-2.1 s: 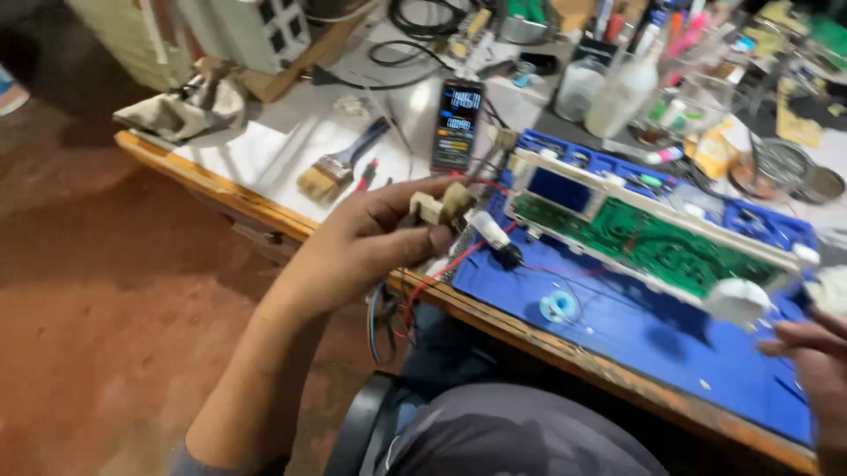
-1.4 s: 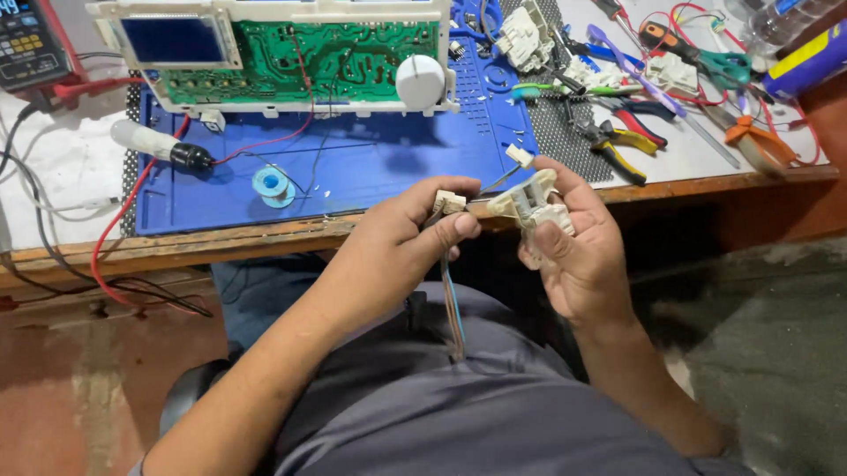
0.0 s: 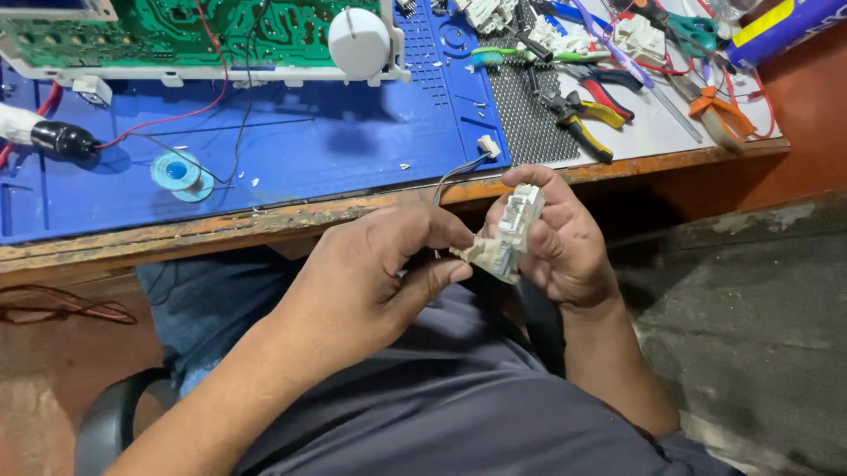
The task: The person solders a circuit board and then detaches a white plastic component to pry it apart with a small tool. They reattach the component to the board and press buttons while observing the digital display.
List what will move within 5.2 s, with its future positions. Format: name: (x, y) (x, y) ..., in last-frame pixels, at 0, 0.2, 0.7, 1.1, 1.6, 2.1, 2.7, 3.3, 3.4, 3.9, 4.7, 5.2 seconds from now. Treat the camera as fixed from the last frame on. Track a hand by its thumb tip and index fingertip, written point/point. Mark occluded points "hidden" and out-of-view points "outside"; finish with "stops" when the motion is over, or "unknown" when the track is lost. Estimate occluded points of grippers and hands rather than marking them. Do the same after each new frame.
white plastic door lock: (508, 235) (512, 256) (493, 262) (491, 261) (489, 257) (486, 260) (480, 262) (483, 255) (483, 250) (465, 144) (434, 97) (434, 97)
wire harness with white connectors: (450, 178) (439, 184) (434, 193) (430, 196) (427, 195) (427, 194) (423, 194) (424, 188) (430, 185) (490, 232) (541, 10) (424, 2)
green circuit board with display and knob: (212, 33) (212, 33) (212, 33) (212, 33) (212, 33) (212, 33) (212, 33) (212, 33) (212, 33) (212, 33) (212, 33) (175, 17)
left hand: (462, 274)/(462, 241) (456, 284)/(458, 264) (458, 295)/(447, 277) (447, 290)/(439, 292) (445, 289)/(442, 287) (440, 284)/(438, 281) (443, 276)/(431, 272) (448, 268)/(434, 260) (442, 268)/(431, 255) (408, 171)/(414, 161) (430, 142)/(422, 98) outside
right hand: (539, 228)/(506, 178) (540, 224)/(480, 193) (504, 218)/(453, 212) (494, 222)/(451, 209) (488, 221)/(450, 207) (480, 224)/(445, 212) (471, 233)/(445, 216) (482, 219)/(453, 202) (488, 209)/(463, 181) (579, 114)/(586, 95) outside outside

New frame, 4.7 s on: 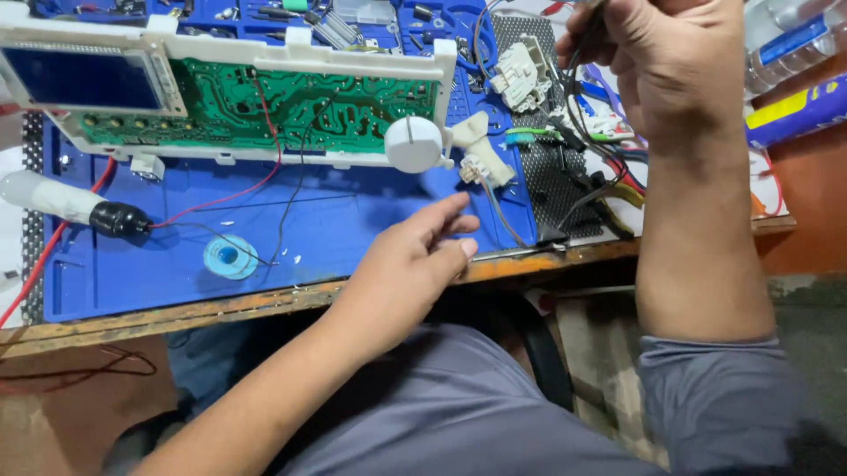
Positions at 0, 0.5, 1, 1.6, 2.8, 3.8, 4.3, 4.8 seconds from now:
wire harness with white connectors: (582, 159) (520, 164) (485, 154) (472, 160) (472, 172) stops
green circuit board with display and knob: (238, 99) (255, 128) (275, 108) (275, 111) (260, 114) (257, 110) (246, 107) (287, 102)
left hand: (466, 247)/(459, 196) (172, 107)/(159, 47) (174, 45)/(177, 45) (184, 46)/(181, 47) (189, 46)/(184, 52) (188, 40)/(190, 48) (168, 46)/(165, 37) outside
right hand: outside/(603, 7) (357, 27)/(333, 12) (338, 44)/(323, 31) (320, 45)/(316, 29) (338, 102)/(287, 43) (338, 105)/(303, 48) (331, 112)/(293, 48) (476, 241)/(450, 194)

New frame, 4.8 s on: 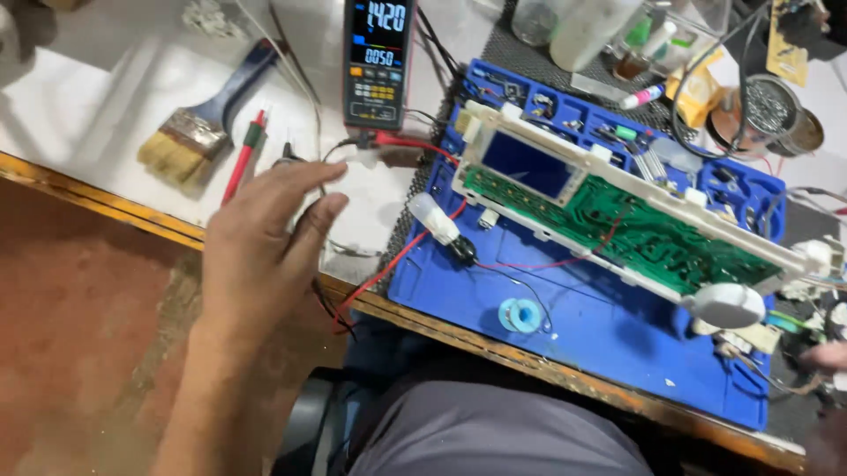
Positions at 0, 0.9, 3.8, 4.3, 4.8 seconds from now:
left hand: (350, 198)/(345, 167) (164, 28)/(182, 19) unknown

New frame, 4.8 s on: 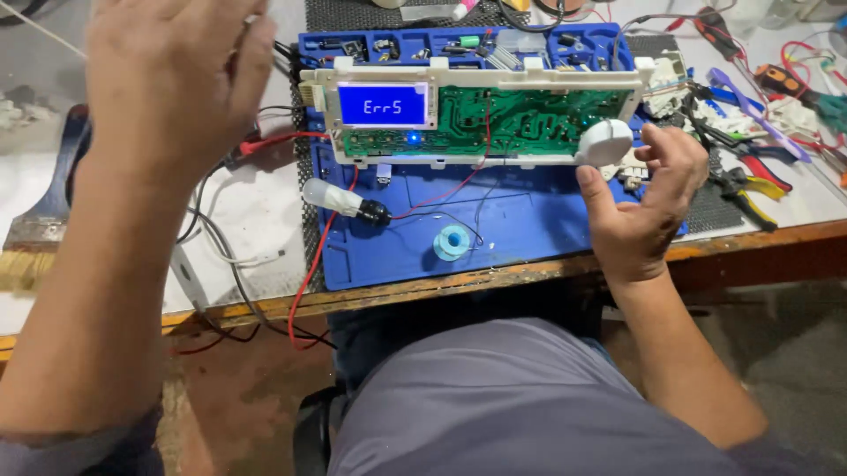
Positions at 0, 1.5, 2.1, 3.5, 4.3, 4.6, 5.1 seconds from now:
light blue solder spool: (453, 242) (453, 242) (453, 242) (453, 242) (462, 307) (291, 261) (287, 230)
small light bulb in black socket: (344, 202) (344, 202) (344, 202) (359, 231) (378, 250) (376, 254) (371, 261)
small white plastic block: (384, 173) (384, 173) (384, 173) (384, 173) (347, 195) hidden hidden
left hand: (231, 47)/(231, 29) (286, 102)/(306, 88) (300, 101)/(303, 81) (362, 248)/(355, 221) (358, 201)/(327, 204) (242, 225)/(208, 227) (274, 256)/(258, 235)
right hand: (582, 172)/(643, 136) (568, 165)/(627, 134) (582, 168)/(633, 129) (465, 270)/(494, 217) (463, 311)/(474, 298) (306, 269)/(300, 262) (410, 307)/(403, 275)

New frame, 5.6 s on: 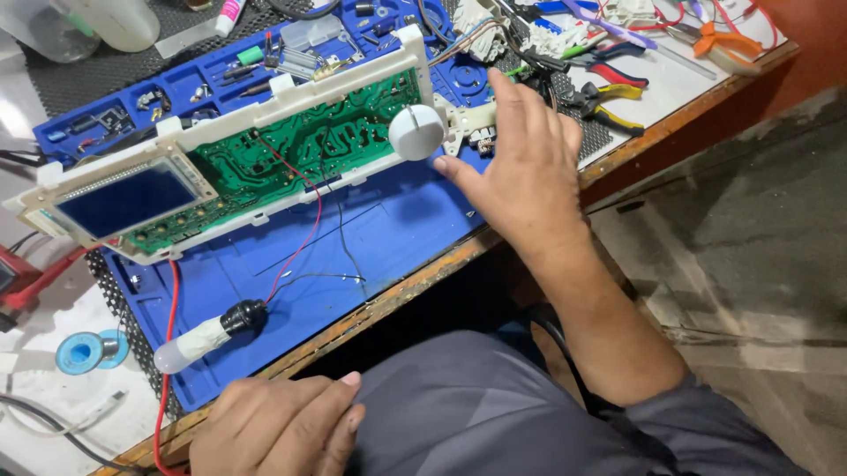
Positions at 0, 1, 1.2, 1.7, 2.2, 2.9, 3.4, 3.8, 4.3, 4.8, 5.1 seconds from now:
green circuit board with display and knob: (245, 161) (245, 161) (245, 161) (245, 161) (245, 161) (245, 161) (245, 161) (266, 147) (273, 158) (248, 187) (248, 187)
left hand: (356, 403)/(344, 379) (435, 410)/(423, 374) (469, 402)/(459, 366) (461, 404)/(455, 371) (418, 421)/(410, 385) (264, 469)/(263, 449) (197, 442)/(185, 427) (16, 221)/outside (28, 254)/(29, 234) (191, 371)/(157, 352) (337, 358)/(316, 338)
right hand: (443, 162)/(498, 74) (551, 221)/(557, 192) (547, 207)/(553, 187) (570, 163)/(573, 162) (560, 151)/(563, 149) (395, 157)/(414, 116) (408, 171)/(426, 126) (420, 163)/(429, 123) (423, 157)/(433, 119) (420, 167)/(431, 122) (377, 253)/(369, 222)

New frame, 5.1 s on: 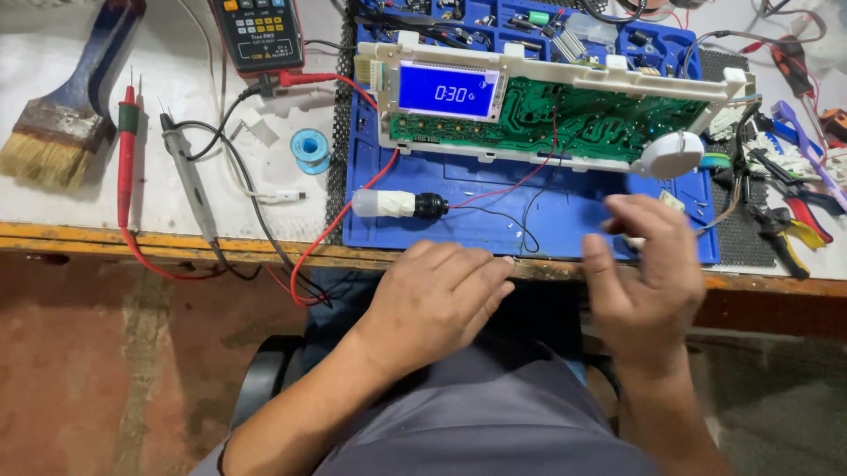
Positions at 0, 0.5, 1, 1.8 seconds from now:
small light bulb in black socket: (400, 204) (400, 204) (400, 204) (394, 179)
left hand: (505, 292)/(504, 266) (502, 284)/(500, 260) (511, 221)/(515, 177) (512, 211)/(517, 164)
right hand: (589, 232)/(612, 204) (535, 214)/(541, 173) (531, 205)/(536, 144) (537, 202)/(536, 148)

